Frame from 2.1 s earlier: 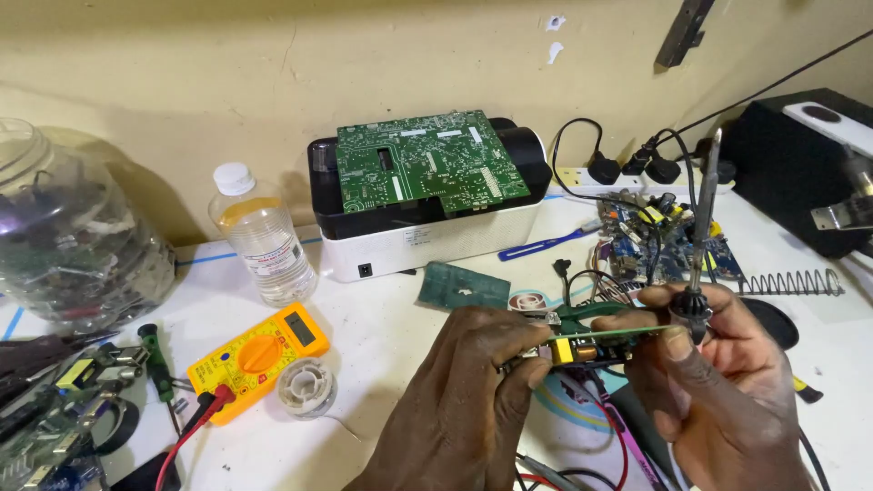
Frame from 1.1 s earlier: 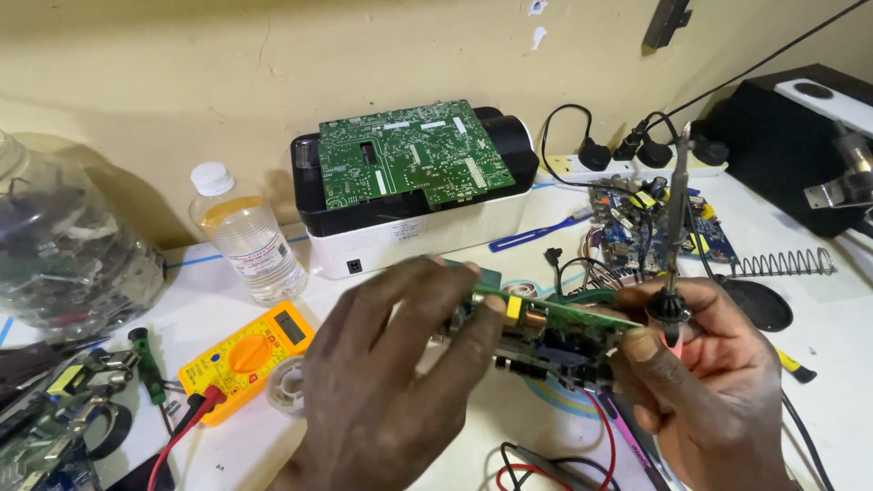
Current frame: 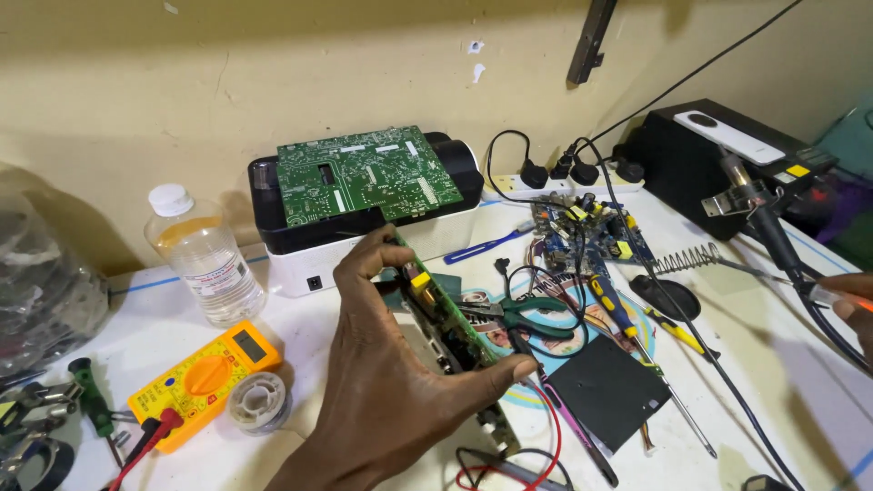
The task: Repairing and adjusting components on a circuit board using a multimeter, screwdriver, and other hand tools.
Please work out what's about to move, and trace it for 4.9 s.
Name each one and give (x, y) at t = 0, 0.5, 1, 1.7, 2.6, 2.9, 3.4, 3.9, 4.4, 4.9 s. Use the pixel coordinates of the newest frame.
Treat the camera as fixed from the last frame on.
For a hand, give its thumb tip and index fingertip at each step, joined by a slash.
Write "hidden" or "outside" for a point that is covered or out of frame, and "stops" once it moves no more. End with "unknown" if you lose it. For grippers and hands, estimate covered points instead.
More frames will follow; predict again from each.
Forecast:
green circuit board with yellow capacitor: (453, 334) (439, 338) (449, 345) (474, 364) (491, 332) (494, 328) (494, 325) (496, 339) (483, 320) (455, 285)
soldering iron: hidden hidden (776, 261) (753, 255) hidden hidden hidden hidden hidden hidden
yellow and black screwdriver: (678, 331) (678, 331) (678, 331) (682, 329) (586, 146) (395, 119) (231, 121) (315, 169) (505, 204) (408, 154)
left hand: (521, 368)/(402, 257) (514, 364)/(403, 221) (494, 383)/(426, 222) (491, 345)/(415, 286) (453, 313)/(441, 306) (455, 312)/(444, 296) (449, 326)/(458, 325) (443, 324)/(451, 326) (434, 304)/(439, 301) (382, 275)/(414, 269)

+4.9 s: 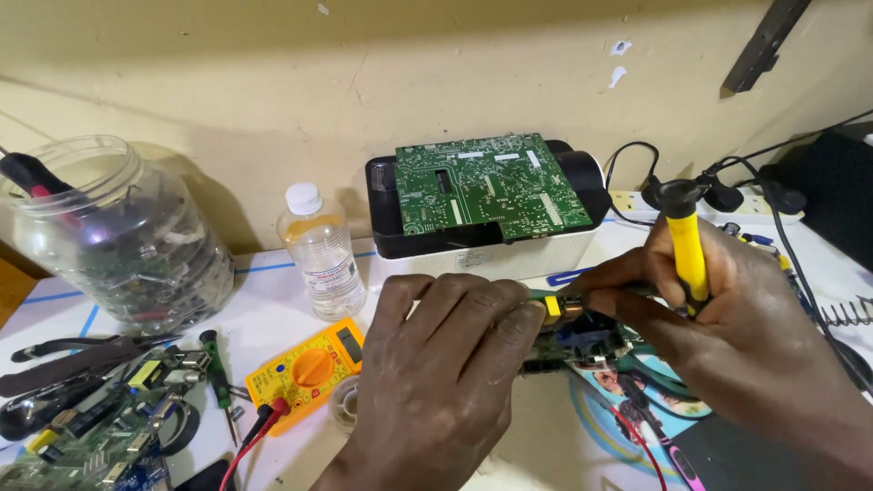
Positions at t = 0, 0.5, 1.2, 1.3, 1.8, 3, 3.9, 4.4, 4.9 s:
green circuit board with yellow capacitor: (570, 330) (576, 324) (549, 307) (551, 306) (536, 300) (526, 299) (520, 302) (518, 295) (520, 293)
yellow and black screwdriver: (690, 266) (746, 231) hidden hidden (618, 224) (560, 258) (562, 263) (566, 275) (558, 265)
left hand: (496, 314)/(533, 312) (524, 327)/(550, 321) (509, 314)/(533, 308) (501, 318)/(527, 307) (533, 310)/(523, 288) (528, 311)/(513, 296) (518, 308)/(508, 296) (519, 307)/(507, 286) (521, 306)/(508, 287)
right hand: (606, 299)/(666, 294) (603, 287)/(669, 290) (773, 227)/(698, 247) (773, 209)/(697, 281) (625, 260)/(641, 255) (578, 300)/(609, 283) (593, 278)/(613, 267) (584, 278)/(597, 276) (595, 285)/(606, 269)

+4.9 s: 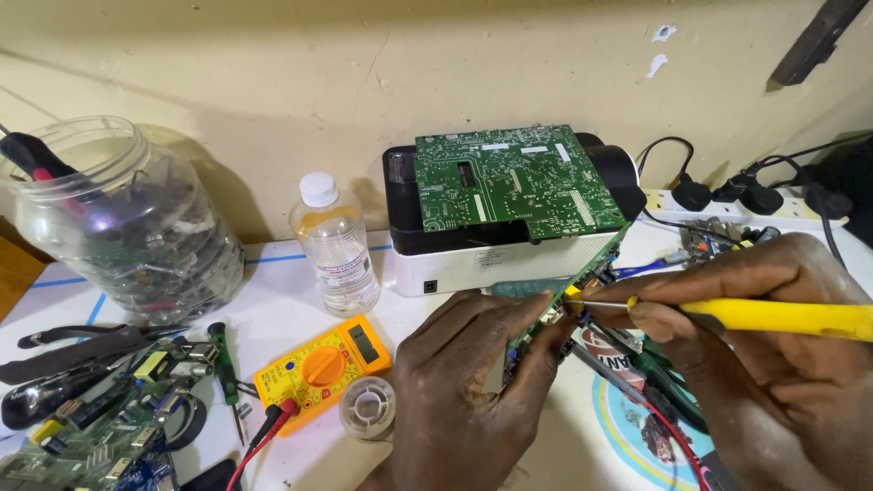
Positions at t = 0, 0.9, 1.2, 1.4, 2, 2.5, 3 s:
green circuit board with yellow capacitor: (565, 303) (564, 303) (572, 305) (580, 307) (585, 316) (578, 361) (575, 374)
yellow and black screwdriver: (737, 314) (737, 313) (742, 317) (747, 319) (753, 320) (793, 289) (728, 360)
left hand: (564, 317)/(552, 296) (564, 319)/(550, 295) (569, 321)/(560, 295) (567, 328)/(563, 297) (565, 332)/(565, 294) (540, 326)/(551, 300) (517, 301)/(509, 269)
right hand: (652, 298)/(662, 280) (649, 296)/(665, 282) (658, 305)/(673, 290) (662, 307)/(676, 288) (690, 300)/(697, 274) (719, 273)/(712, 235) (613, 328)/(629, 311)

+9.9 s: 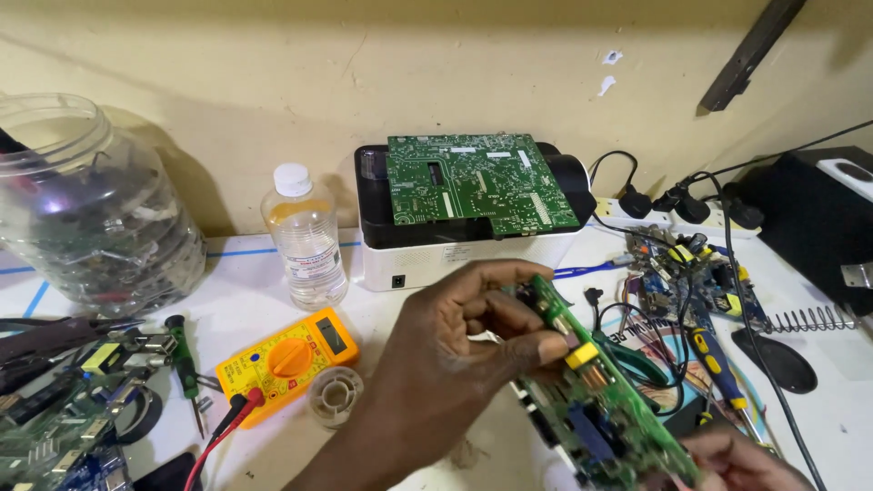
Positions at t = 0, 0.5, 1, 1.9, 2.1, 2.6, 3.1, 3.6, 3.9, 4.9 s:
green circuit board with yellow capacitor: (593, 396) (536, 332) (543, 330) (550, 332) (552, 334) (551, 333) stops
soldering iron: hidden (626, 286) (632, 264) (639, 322) (641, 323) (637, 335) (638, 337) (648, 336) (652, 336) (657, 339)
left hand: (562, 341)/(554, 280) (502, 279)/(467, 265) (513, 286)/(478, 266) (524, 302)/(507, 276) (526, 306)/(509, 279) (524, 322)/(508, 294) (523, 328)/(504, 294) (522, 323)/(504, 291) (527, 328)/(505, 293) (523, 331)/(503, 296)

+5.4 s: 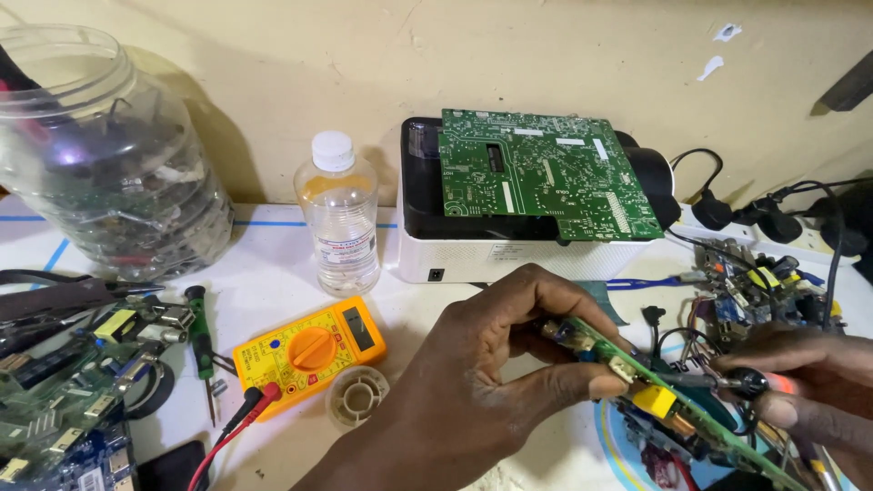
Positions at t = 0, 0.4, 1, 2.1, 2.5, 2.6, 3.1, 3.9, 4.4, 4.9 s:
green circuit board with yellow capacitor: (662, 406) (672, 402) (680, 403) (672, 385) (673, 396) (673, 393) (691, 409) (536, 371) (529, 453) (527, 471)
soldering iron: (743, 383) (745, 378) (750, 378) outside outside outside outside outside stops
green-handled cutters: (700, 411) (700, 411) (700, 411) (700, 411) (700, 411) (700, 411) (700, 411) (709, 483) (729, 393) (818, 465)
multimeter probe with red lead: hidden hidden hidden hidden hidden hidden hidden (639, 483) (676, 465) (676, 465)
left hand: (618, 375)/(611, 333) (626, 369)/(638, 326) (633, 369)/(636, 326) (617, 325)/(642, 296) (620, 335)/(633, 300) (620, 338)/(636, 297) (644, 351)/(636, 316) (511, 184)/(505, 203) (489, 296)/(484, 318) (513, 369)/(490, 331)
right hand: (753, 403)/(731, 359) (760, 390)/(734, 356) (768, 389)/(742, 360) unknown

